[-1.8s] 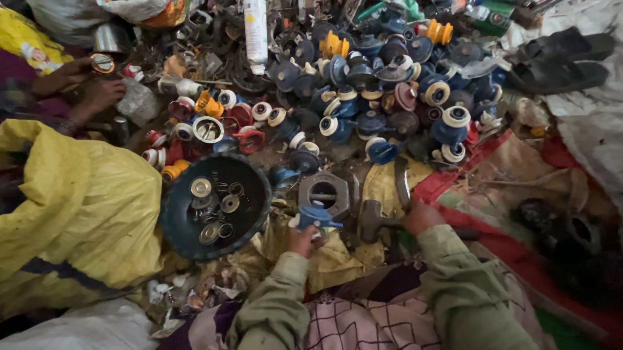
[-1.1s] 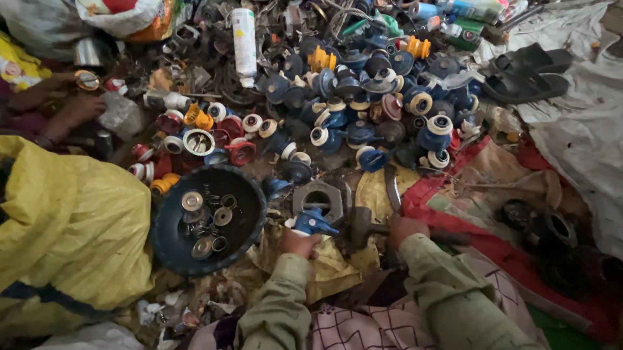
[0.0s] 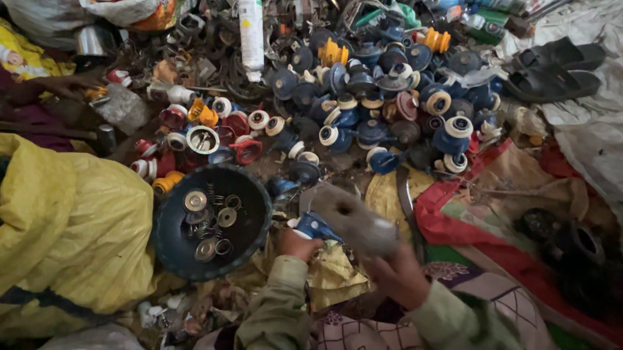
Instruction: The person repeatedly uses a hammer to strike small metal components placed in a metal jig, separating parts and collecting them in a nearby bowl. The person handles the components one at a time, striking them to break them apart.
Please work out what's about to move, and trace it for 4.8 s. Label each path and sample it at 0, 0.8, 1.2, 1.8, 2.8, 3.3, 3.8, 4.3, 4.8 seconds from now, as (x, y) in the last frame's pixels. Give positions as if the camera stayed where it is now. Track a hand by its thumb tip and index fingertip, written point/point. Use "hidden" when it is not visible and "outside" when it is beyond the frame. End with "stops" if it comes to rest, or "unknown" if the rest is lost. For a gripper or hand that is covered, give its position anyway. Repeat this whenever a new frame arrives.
hammer: (356, 226) (353, 227) (355, 225) (358, 219) (384, 207) (331, 235) (393, 203) (398, 211) (384, 207)
blue gas regulator body with white collar: (311, 228) (305, 228) (308, 230) (310, 230) (316, 228) (318, 243) (320, 270) (322, 273) (324, 277)
left hand: (323, 243)/(311, 230) (321, 242)/(311, 238) (324, 242)/(312, 234) (317, 243)/(300, 230) (324, 240)/(306, 236) (324, 246)/(305, 236) (316, 275)/(311, 261) (325, 253)/(324, 253) (340, 255)/(338, 252)
right hand: (361, 254)/(356, 255) (348, 254)/(349, 245) (354, 253)/(349, 249) (359, 232)/(367, 242) (374, 236)/(370, 241) (334, 246)/(348, 241) (382, 220)/(393, 221) (384, 215)/(382, 210) (372, 229)/(381, 207)

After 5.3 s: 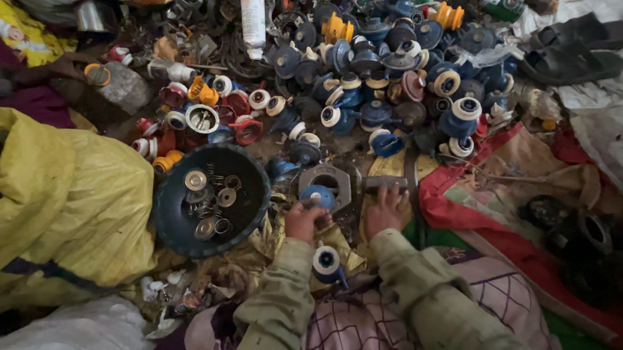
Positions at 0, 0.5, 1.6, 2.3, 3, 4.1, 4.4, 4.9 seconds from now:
round blue regulator cap: (317, 198) (315, 199) (309, 201) (309, 201) (332, 179) (305, 277) (76, 230) hidden
left hand: (319, 208)/(318, 204) (313, 198)/(320, 206) (345, 235)/(348, 230) (243, 236)/(252, 232) (275, 235)/(275, 237) (270, 244)/(294, 237) outside/(27, 200) (213, 201)/(222, 206)
right hand: (370, 204)/(377, 191) (366, 183)/(371, 177) (354, 202)/(360, 195) (395, 164)/(401, 158) (347, 165)/(335, 163) (316, 267)/(322, 230) (344, 224)/(344, 219) (366, 196)/(367, 192)

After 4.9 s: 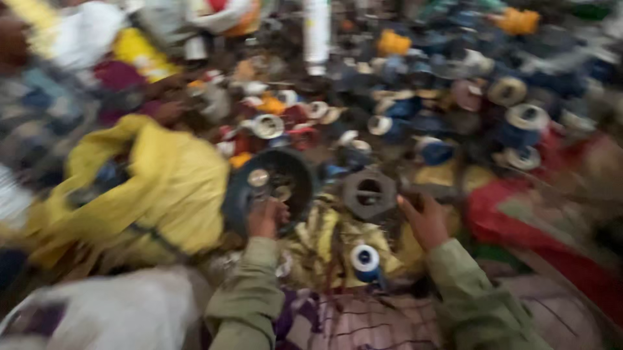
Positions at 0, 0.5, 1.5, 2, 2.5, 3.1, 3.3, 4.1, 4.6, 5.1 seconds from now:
blue gas regulator body with white collar: (366, 262) (366, 262) (366, 262) (370, 259) (337, 207) (379, 222) (373, 228) stops
black rubber diaphragm with metal disc: hidden hidden hidden hidden hidden (377, 221) (369, 227) (359, 230) (358, 225) (360, 230)
left hand: (271, 195)/(278, 200) (371, 205)/(373, 203) (360, 261)/(357, 248) (362, 251)/(362, 239) (333, 217)/(346, 218) (357, 244)/(351, 236) (368, 249)/(354, 219) (364, 229)/(353, 231) (365, 236)/(352, 233) (367, 241)/(360, 243)
right hand: (401, 200)/(404, 197) (421, 183)/(418, 181) (391, 213)/(394, 212) (392, 210)/(393, 209) (385, 208)/(378, 205) (397, 202)/(379, 204) (388, 207)/(379, 205) (376, 222)/(375, 209) (378, 218)/(377, 208) (370, 225)/(374, 213)

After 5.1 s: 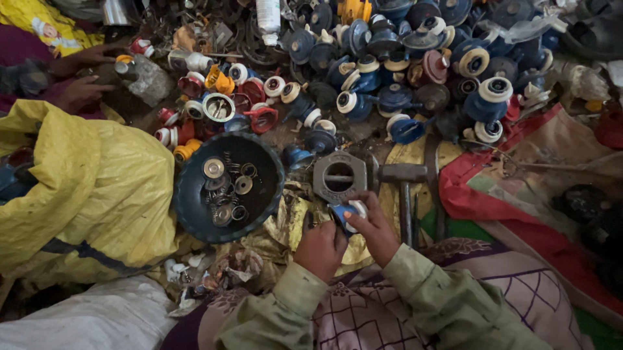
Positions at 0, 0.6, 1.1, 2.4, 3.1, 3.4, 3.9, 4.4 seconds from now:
blue gas regulator body with white collar: (349, 215) (370, 198) (380, 203) (378, 202) (383, 193) stops
black rubber diaphragm with metal disc: (336, 222) (357, 263) (323, 248) hidden hidden hidden hidden hidden
left hand: (344, 234)/(336, 236) (331, 254)/(355, 246) (330, 244)/(329, 222) (183, 200)/(177, 185) (303, 247)/(299, 248) (305, 253)/(301, 252) (307, 251)/(304, 249) (310, 252)/(310, 248)
right hand: (347, 216)/(350, 202) (391, 189)/(382, 183) (409, 180)/(381, 180) (405, 182)/(382, 180) (419, 175)/(383, 176) (432, 177)/(390, 174) stops

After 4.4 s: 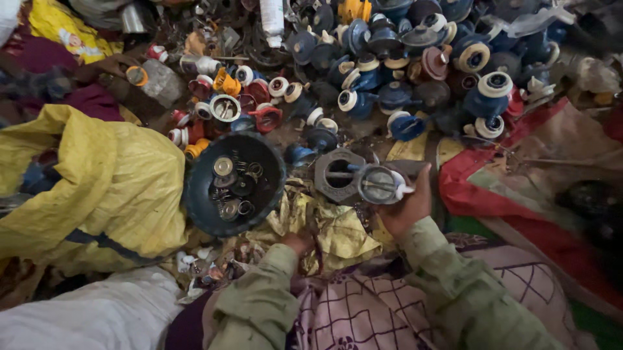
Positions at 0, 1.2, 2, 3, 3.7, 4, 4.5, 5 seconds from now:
hammer: (409, 169) (409, 169) (409, 169) (409, 169) (406, 169) (406, 170) (405, 160) (385, 199)
blue gas regulator body with white collar: (381, 185) (353, 212) (322, 190) (329, 185) (330, 186) (330, 185) (330, 182) (335, 186)
red-handled pliers: (313, 238) (322, 252) (311, 220) (314, 215) stops
left hand: (312, 245)/(312, 241) (325, 283)/(333, 267) (320, 238)/(311, 234) (327, 243)/(312, 233) (326, 235)/(310, 235) (322, 234)/(308, 229) (321, 225)/(312, 231) (317, 225)/(305, 225)
right hand: (430, 167)/(385, 164) (359, 200)/(346, 191) (372, 178)/(371, 178) (361, 214)/(365, 175) (400, 199)/(419, 195) (402, 211)/(412, 205) (398, 188)/(405, 195) (368, 210)/(372, 196)

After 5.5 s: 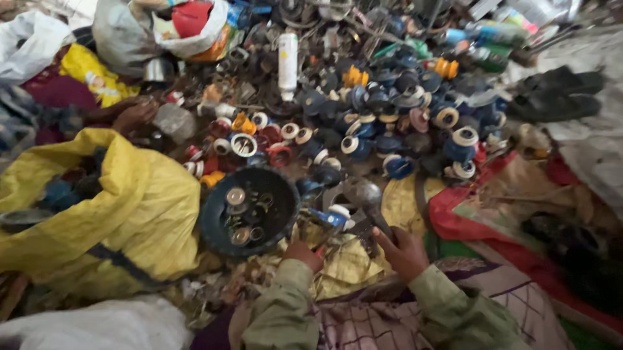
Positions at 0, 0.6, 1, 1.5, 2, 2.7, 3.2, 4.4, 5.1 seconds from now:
hammer: (366, 200) (348, 208) (432, 158) (341, 214) (474, 175) (491, 152) (335, 213) (532, 147) (374, 174)
blue gas regulator body with white collar: (335, 217) (323, 204) (330, 214) (325, 224) (335, 221) (332, 220) (316, 218) (332, 222) (328, 221)
red-handled pliers: (322, 243) (317, 234) (315, 235) (319, 238) (323, 242) (320, 241) (310, 238) (322, 242) (317, 242)
left hand: (322, 253)/(306, 263) (320, 244)/(301, 246) (319, 249)/(305, 256) (320, 252)/(302, 255) (322, 253)/(307, 257) (318, 255)/(305, 255) (318, 252)/(303, 256) (322, 256)/(309, 255) (321, 253)/(309, 252)
right hand: (376, 234)/(383, 244) (358, 245)/(370, 254) (414, 209)/(409, 205) (352, 243)/(362, 252) (391, 217)/(391, 208) (436, 214)/(433, 197) (349, 246)/(364, 254) (413, 210)/(399, 222) (377, 212)/(373, 233)

